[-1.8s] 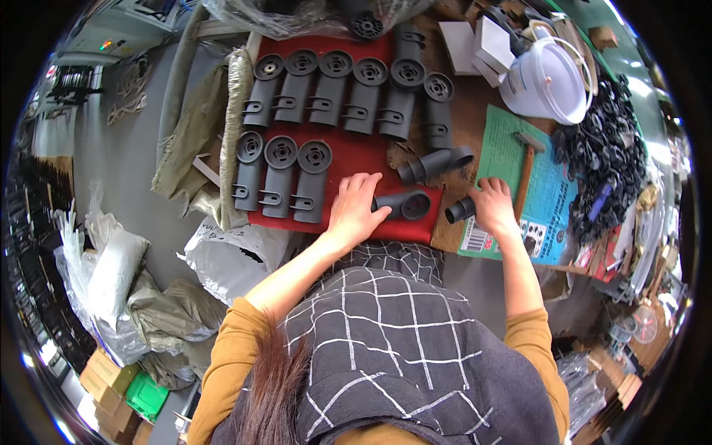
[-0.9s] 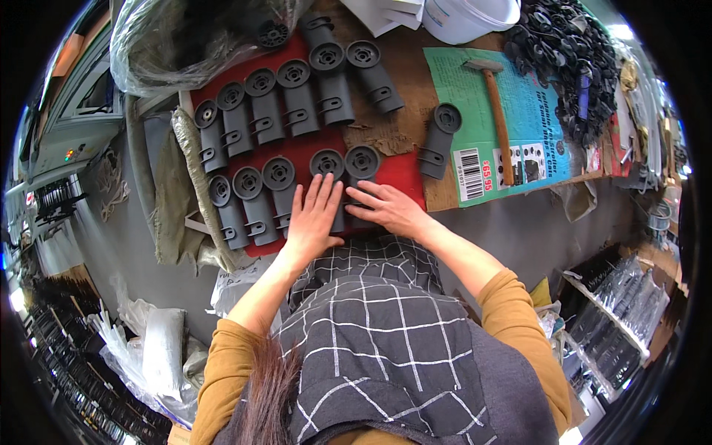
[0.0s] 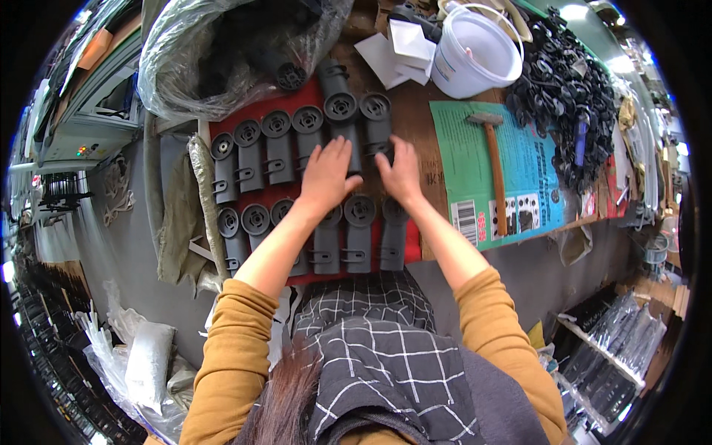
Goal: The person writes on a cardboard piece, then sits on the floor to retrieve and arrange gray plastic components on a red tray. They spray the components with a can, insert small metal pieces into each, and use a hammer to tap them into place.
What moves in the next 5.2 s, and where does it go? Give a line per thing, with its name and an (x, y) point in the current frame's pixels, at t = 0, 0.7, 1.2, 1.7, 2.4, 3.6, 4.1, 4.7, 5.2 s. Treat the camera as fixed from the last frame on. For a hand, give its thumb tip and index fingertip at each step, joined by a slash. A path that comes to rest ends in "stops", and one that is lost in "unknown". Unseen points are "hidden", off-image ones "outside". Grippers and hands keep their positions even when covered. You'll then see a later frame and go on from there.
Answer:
gray plastic component: (377, 126) (374, 108) (374, 108) (374, 108) (374, 108) (374, 108) (377, 124) (374, 135) (374, 135)
gray plastic component: (336, 90) (379, 135) (410, 121) (413, 128) (413, 128) (428, 132) (404, 126) stops
gray plastic component: (280, 67) (280, 67) (280, 67) (280, 67) (457, 100) hidden (433, 137) stops
gray plastic component: hidden hidden (215, 77) (215, 77) (234, 69) (368, 107) (340, 140) (423, 216) (423, 211)
plastic-lined green sack: (239, 53) (239, 53) (239, 53) (239, 53) (239, 53) (239, 53) (239, 53) (239, 53) (248, 9)
left hand: (356, 181)/(347, 142) (364, 177)/(350, 132) (366, 195)/(370, 141) (311, 128)/(294, 103) (226, 87)/(215, 80) (356, 128)/(347, 121) (339, 165)/(325, 154) (285, 169)/(280, 160) (200, 61)/(153, 54)
right hand: (376, 157)/(392, 136) (403, 152)/(412, 106) (411, 96)/(423, 88) (381, 41)/(395, 52) (434, 111)/(463, 92) (415, 158)/(435, 129) (356, 181)/(363, 135) (423, 224)/(439, 200) (295, 63)/(298, 51)

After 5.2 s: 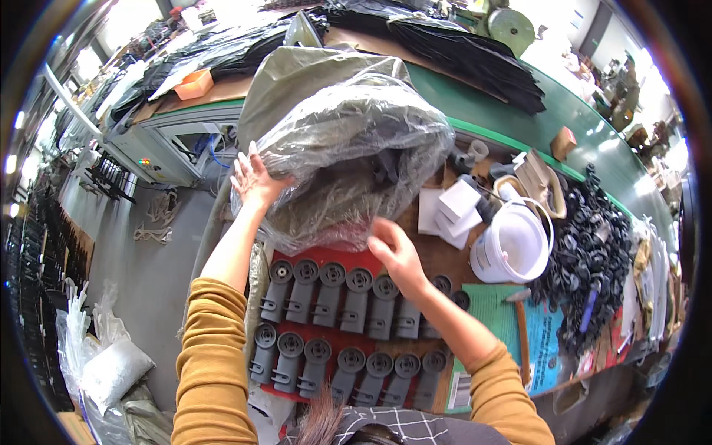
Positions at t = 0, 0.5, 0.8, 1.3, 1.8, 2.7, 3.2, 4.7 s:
plastic-lined green sack: (339, 150) (359, 138) (346, 148) (322, 169) (352, 213) stops
bunch of gray plastic components: hidden hidden (356, 158) (338, 164) (341, 170) (388, 218) (507, 349) hidden
left hand: (285, 179)/(248, 147) (297, 86)/(311, 85) (242, 113)/(243, 117) (288, 132)/(276, 129) (285, 142)/(277, 159) (381, 201)/(358, 190) (511, 368)/(506, 331) (433, 401)/(423, 381)
right hand: (369, 240)/(373, 222) (445, 64)/(425, 59) (406, 99)/(397, 104) (384, 171)/(397, 150) (373, 143)/(359, 147) (400, 198)/(397, 193) (533, 360)/(518, 342) (480, 365)/(488, 350)

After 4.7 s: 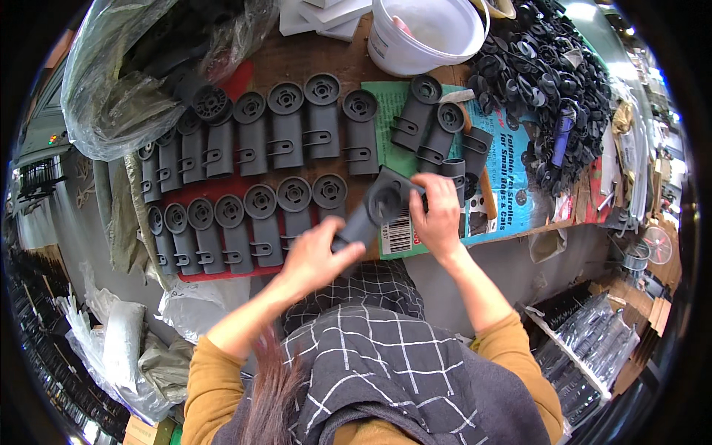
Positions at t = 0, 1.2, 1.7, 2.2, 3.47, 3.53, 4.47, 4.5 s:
gray plastic component: (360, 131) (360, 131) (360, 125) (360, 120) (392, 123) stops
gray plastic component: (375, 208) (369, 230) (367, 222) stops
gray plastic component: (415, 112) (417, 112) (426, 126) stops
gray plastic component: (441, 136) (441, 136) (441, 136) (441, 136) (450, 128) stops
gray plastic component: (453, 184) (453, 184) (453, 184) (453, 184) (453, 184) (453, 184) (447, 216) (446, 215)
gray plastic component: (475, 159) (475, 159) (473, 140) (529, 150) stops
left hand: (353, 250)/(339, 222) (376, 210)/(382, 172) (355, 177)/(364, 131) (368, 175)/(374, 126) (110, 116)/(95, 109) (106, 116)/(90, 108) (145, 132)/(132, 124) (149, 134)/(137, 125)
right hand: (410, 193)/(416, 170) (399, 153)/(414, 125) (454, 144)/(477, 125) (448, 150)/(477, 123) (457, 141)/(471, 131) (459, 149)/(473, 137) (443, 235)/(449, 225) (440, 236)/(449, 225)

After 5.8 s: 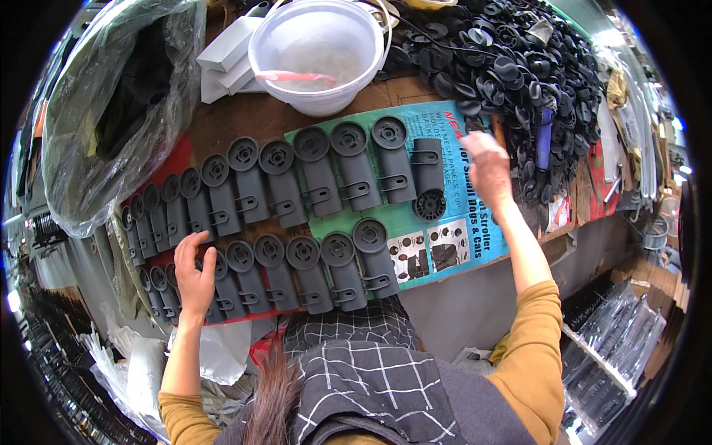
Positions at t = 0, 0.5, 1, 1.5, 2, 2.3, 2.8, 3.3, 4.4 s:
plastic-lined green sack: (122, 106) (122, 106) (104, 119) (121, 110) stops
wooden-handled hammer: (500, 139) (503, 169) stops
gray plastic component: (428, 178) (441, 142) (421, 142) stops
bunch of gray plastic components: hidden hidden hidden (143, 95) (144, 99) (140, 105) (155, 129) (378, 263) (342, 271)
gray plastic component: hidden hidden hidden hidden (136, 108) (138, 105) (159, 111) (430, 260) (427, 262)
gray plastic component: hidden hidden hidden hidden hidden (122, 117) (115, 166) (339, 282) (336, 299)
left hand: (212, 249)/(205, 234) (196, 231)/(190, 219) (38, 122)/(44, 112) (138, 117)/(121, 103) (131, 83)/(143, 75) (118, 93)/(141, 97) (132, 125)/(162, 138) (326, 264)/(358, 256) (316, 278)/(368, 254)
right hand: (470, 163)/(463, 140) (450, 155)/(454, 140) (261, 153)/(246, 140) (148, 95)/(162, 78) (137, 96)/(141, 97) (142, 91)/(142, 97) (178, 104)/(170, 110) (444, 273)/(423, 250) (450, 254)/(460, 240)

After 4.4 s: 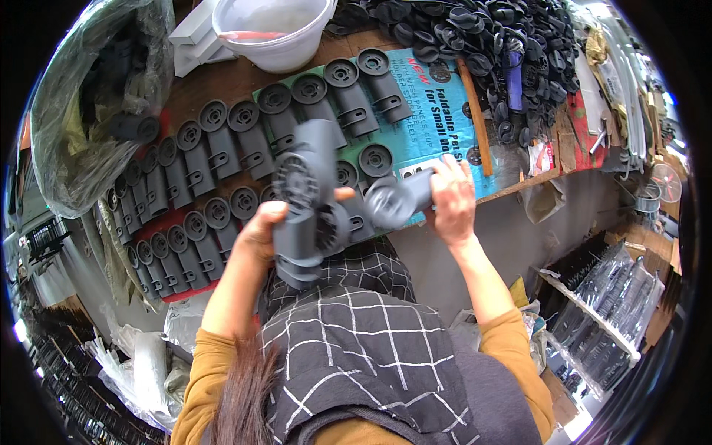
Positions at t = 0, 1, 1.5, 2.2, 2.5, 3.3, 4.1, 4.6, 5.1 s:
plastic-lined green sack: (102, 100) (102, 100) (102, 100) (102, 100) (102, 100) (68, 86) (155, 43) (92, 63) (73, 62)
gray plastic component: hidden (418, 133) (414, 78) stops
gray plastic component: (297, 220) (318, 228) (315, 201) (452, 153) (448, 160) stops
left hand: (280, 207)/(336, 188) (314, 203)/(335, 193) (304, 173)/(321, 169) (266, 180)/(271, 173) (109, 202)/(115, 205) (77, 114)/(93, 95) (99, 151)/(104, 151) unknown
right hand: (425, 191)/(432, 171) (452, 115)/(451, 97) (429, 120)/(430, 108) (435, 174)/(440, 163) (399, 140)/(394, 131) unknown

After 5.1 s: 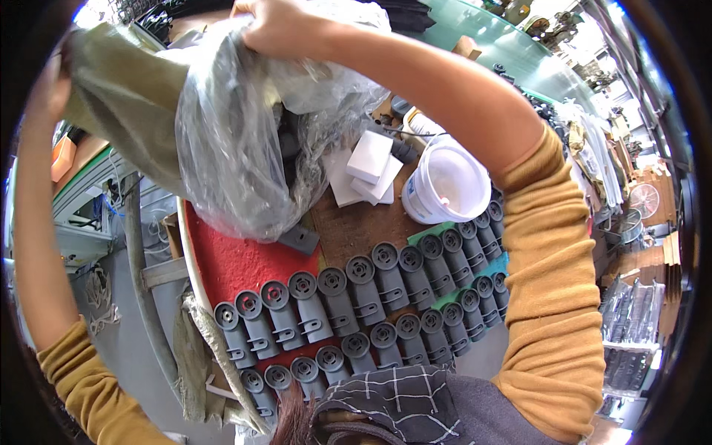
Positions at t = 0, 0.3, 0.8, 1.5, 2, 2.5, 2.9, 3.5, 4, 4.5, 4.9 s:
plastic-lined green sack: (228, 122) (248, 123) (226, 165) stops
orange and white spray can: (423, 126) (423, 126) (419, 126) (369, 302) (435, 352) (625, 311) (574, 316) (514, 300) (517, 340) (563, 298) (495, 329)
right hand: (239, 30)/(232, 21) (234, 52)/(227, 43) (422, 143)/(426, 134) (419, 342)/(387, 346) (456, 377)/(486, 331) (589, 312)/(602, 300) (604, 306)/(613, 302) (511, 294)/(507, 272) (562, 299)/(578, 283) (597, 296)/(611, 287) (527, 323)/(537, 297)

